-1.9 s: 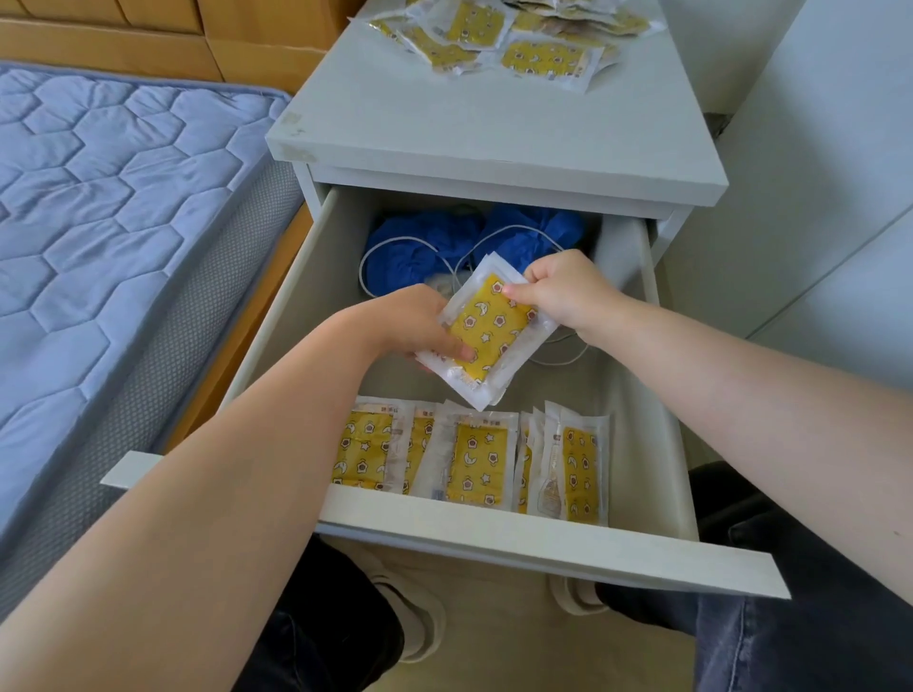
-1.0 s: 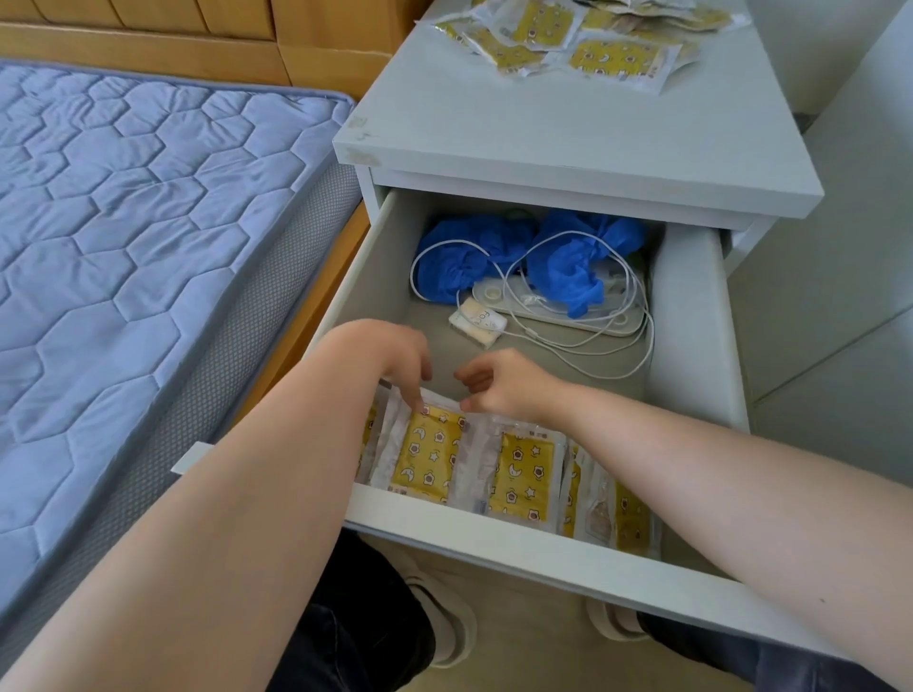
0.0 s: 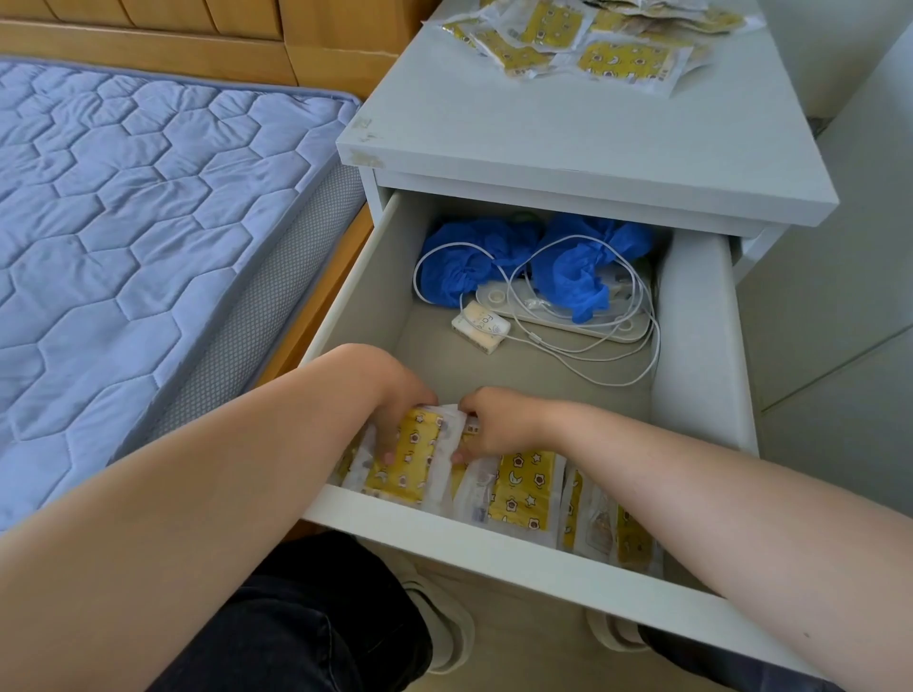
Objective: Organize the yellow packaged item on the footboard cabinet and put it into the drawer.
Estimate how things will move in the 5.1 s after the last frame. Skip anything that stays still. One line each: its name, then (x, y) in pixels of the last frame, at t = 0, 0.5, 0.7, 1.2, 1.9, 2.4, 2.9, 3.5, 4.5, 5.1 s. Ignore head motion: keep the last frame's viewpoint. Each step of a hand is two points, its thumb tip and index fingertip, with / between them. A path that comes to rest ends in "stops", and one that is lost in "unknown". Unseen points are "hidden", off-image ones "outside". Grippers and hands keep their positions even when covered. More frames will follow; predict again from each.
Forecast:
stack of yellow packets: (408, 455) (384, 454) (383, 454) (383, 457) (391, 446) (393, 439) (393, 439) hidden hidden hidden
stack of yellow packets: (625, 60) (625, 60) (625, 60) (625, 60) (625, 60) (625, 60) (625, 60) (621, 60) (630, 102) (680, 68)
stack of yellow packets: (552, 26) (552, 26) (552, 26) (552, 26) (552, 26) (552, 26) (552, 26) (552, 26) (535, 80) (534, 79)
left hand: (390, 465)/(427, 432) (394, 470)/(435, 430) (402, 469)/(442, 428) (393, 469)/(427, 427) (414, 452)/(448, 381) (514, 219)/(528, 211) (544, 114)/(529, 71) (569, 74)/(553, 25) (572, 76)/(541, 61) (572, 85)/(546, 61)
right hand: (446, 458)/(456, 431) (424, 458)/(472, 435) (431, 463)/(466, 432) (440, 451)/(456, 438) (472, 420)/(478, 383) (604, 237)/(582, 223) (688, 99)/(707, 68) (634, 76)/(650, 52) (644, 102)/(667, 57) (730, 38)/(689, 13)

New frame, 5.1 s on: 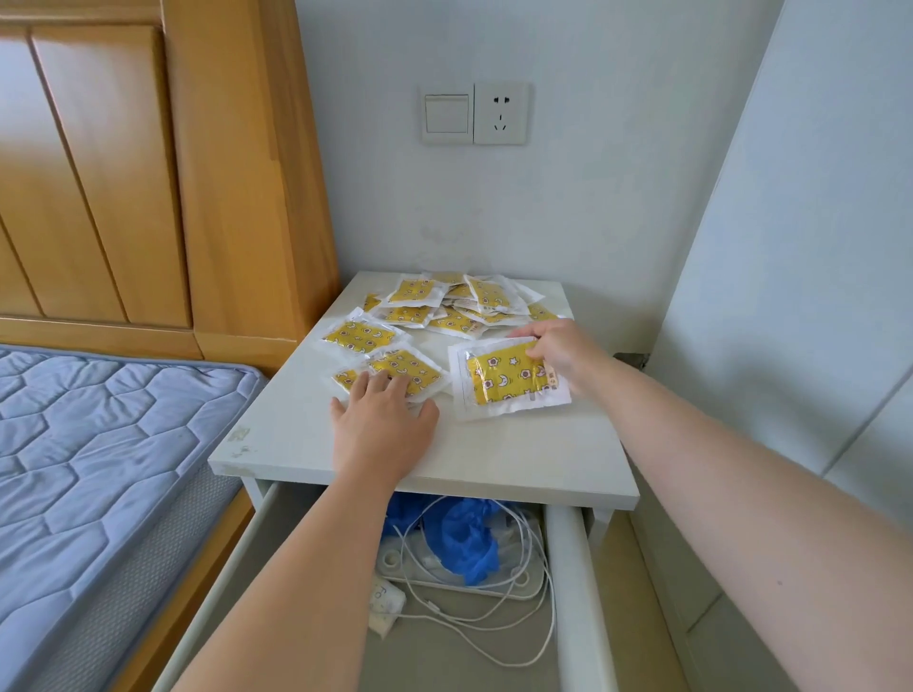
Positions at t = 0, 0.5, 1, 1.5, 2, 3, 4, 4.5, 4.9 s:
stack of yellow packets: (508, 374) (528, 386) (549, 405) (533, 394) (515, 392) (528, 374) (526, 371) (516, 458) (480, 593)
stack of yellow packets: (404, 371) (410, 370) (409, 371) (409, 371) (410, 373) (419, 380) (438, 395) (452, 450) (393, 600)
left hand: (425, 393)/(407, 368) (427, 392)/(408, 367) (426, 392)/(410, 370) (426, 391)/(410, 370) (425, 392)/(409, 371) (423, 390)/(418, 397) (417, 397)/(383, 389) (432, 472)/(445, 453) (396, 588)/(393, 570)
right hand: (536, 355)/(506, 337) (520, 397)/(458, 356) (504, 404)/(519, 365) (489, 401)/(503, 362) (508, 391)/(509, 368) (503, 368)/(514, 361) (512, 368)/(521, 358) (493, 451)/(506, 429) (458, 589)/(472, 564)

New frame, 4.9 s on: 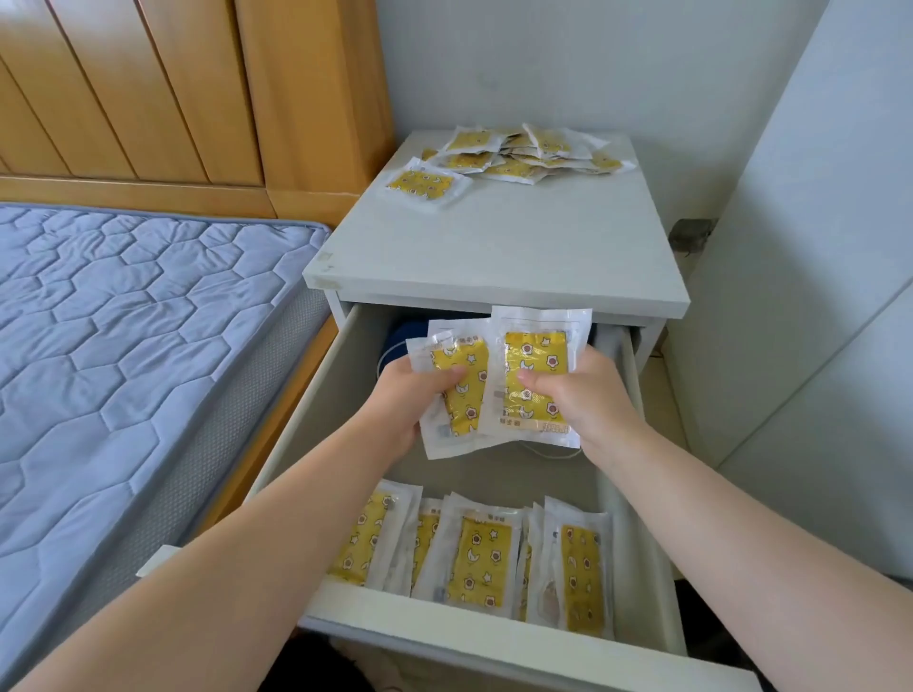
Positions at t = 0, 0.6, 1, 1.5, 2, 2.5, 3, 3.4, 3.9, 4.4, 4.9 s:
stack of yellow packets: (535, 377) (466, 484) (371, 520) (362, 535) (362, 535) (362, 535) (362, 535) (362, 535) (362, 535) (362, 535) hidden
stack of yellow packets: (461, 384) (408, 390) (394, 387) (394, 388) (433, 451) (485, 487) (460, 561) (476, 568) (483, 563) (483, 563) hidden
left hand: (463, 373)/(460, 363) (413, 373)/(401, 360) (401, 369)/(389, 355) (401, 371)/(391, 357) (450, 435)/(448, 419) (416, 422)/(404, 446) (423, 499)/(415, 491) (421, 525)/(419, 487) (442, 451)/(442, 436) (467, 284)/(486, 268) (481, 225)/(450, 181)
right hand: (516, 372)/(529, 353) (471, 478)/(460, 472) (372, 510)/(384, 507) (384, 510)/(423, 557) (450, 401)/(470, 407) (494, 449)/(501, 447) (446, 556)/(458, 499) (460, 578)/(452, 500) (458, 485)/(470, 450) (546, 285)/(534, 283) (545, 208)/(580, 182)

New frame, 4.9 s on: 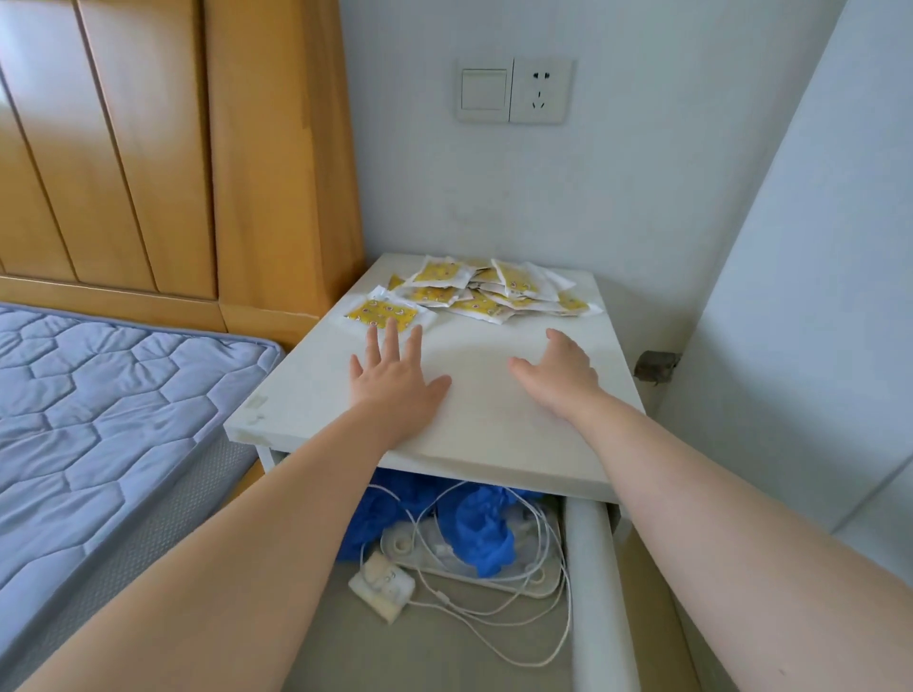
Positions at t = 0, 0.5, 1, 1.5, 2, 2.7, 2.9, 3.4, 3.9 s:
stack of yellow packets: hidden (440, 268) (447, 273) (472, 299) (480, 345) (523, 427) stops
single yellow packet: (382, 314) (365, 310) (369, 312) (383, 352) (367, 378) (393, 378) stops
loose pile of yellow packets: (485, 288) (478, 288) (477, 296) (488, 312) (497, 329) (471, 327) (473, 329) (483, 330) (480, 340)
left hand: (443, 369)/(412, 319) (451, 310)/(428, 265) (456, 315)/(450, 287) (485, 360)/(479, 317) (480, 377)/(472, 326) (460, 327)/(447, 301) (461, 327)/(447, 302) (459, 316)/(445, 288) (440, 304)/(441, 297)
right hand: (512, 354)/(548, 327) (504, 292)/(535, 262) (506, 294)/(518, 278) (495, 336)/(510, 306) (531, 368)/(542, 324) (458, 281)/(471, 266) (452, 279)/(467, 270) (493, 259)/(499, 287) (515, 286)/(521, 275)

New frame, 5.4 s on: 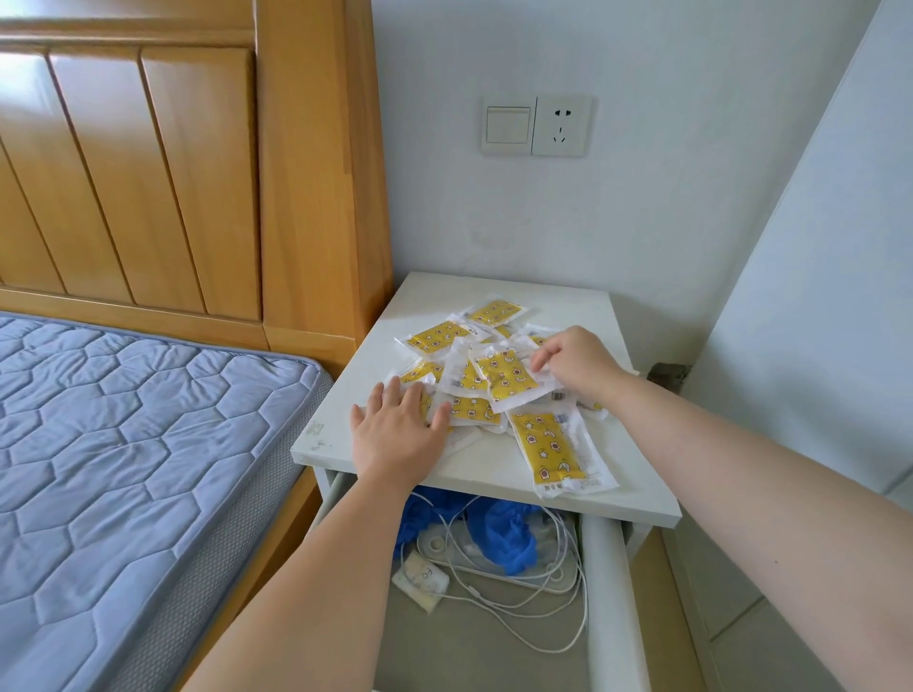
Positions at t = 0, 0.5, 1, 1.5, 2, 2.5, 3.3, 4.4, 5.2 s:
stack of yellow packets: (506, 374) (504, 377) (513, 363) (576, 360) (628, 427) (634, 431) (613, 406) (607, 406) (615, 503)
stack of yellow packets: (548, 447) (548, 447) (548, 447) (548, 447) (545, 456) (538, 441) (472, 366) (472, 340) (504, 431)
left hand: (443, 398)/(424, 377) (444, 398)/(423, 377) (444, 399)/(422, 378) (444, 399)/(418, 368) (546, 447)/(515, 437) (549, 452)/(532, 447) (470, 360)/(451, 368) (466, 347)/(458, 337) (512, 452)/(500, 432)
right hand: (559, 365)/(531, 376) (490, 371)/(528, 344) (502, 348)/(521, 342) (570, 356)/(571, 352) (621, 415)/(613, 406) (628, 416)/(613, 406) (609, 392)/(596, 382) (601, 400)/(595, 390) (603, 482)/(588, 464)

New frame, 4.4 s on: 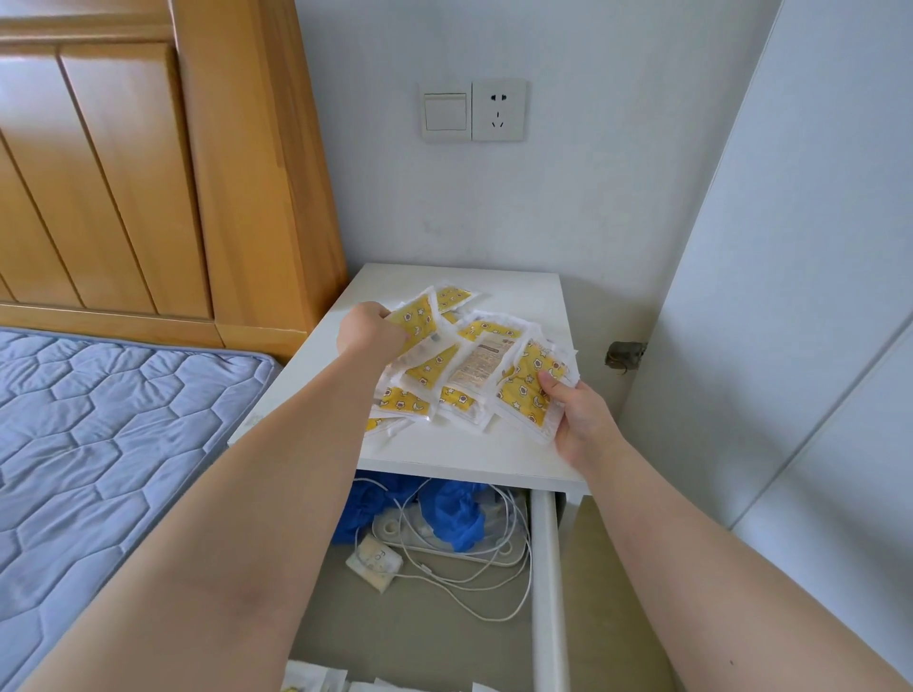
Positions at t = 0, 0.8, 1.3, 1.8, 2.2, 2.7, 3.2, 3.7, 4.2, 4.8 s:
stack of yellow packets: (532, 382) (520, 471) (479, 588) outside outside outside stops
stack of yellow packets: (414, 327) (437, 411) (403, 533) (349, 538) (362, 544) (364, 549) (416, 588) (440, 592) outside outside
left hand: (403, 333)/(396, 324) (435, 431)/(428, 413) (395, 559)/(406, 556) (341, 560)/(342, 557) (352, 565)/(350, 564) (352, 565)/(347, 559) (398, 616)/(399, 579) (404, 651)/(418, 606) outside/(408, 677) outside/(434, 688)
right hand: (530, 377)/(529, 369) (518, 454)/(507, 438) (480, 562)/(482, 535) outside/(424, 679) outside/(409, 678) outside/(376, 666) (421, 580)/(429, 572) (429, 595)/(443, 582) outside outside/(466, 651)

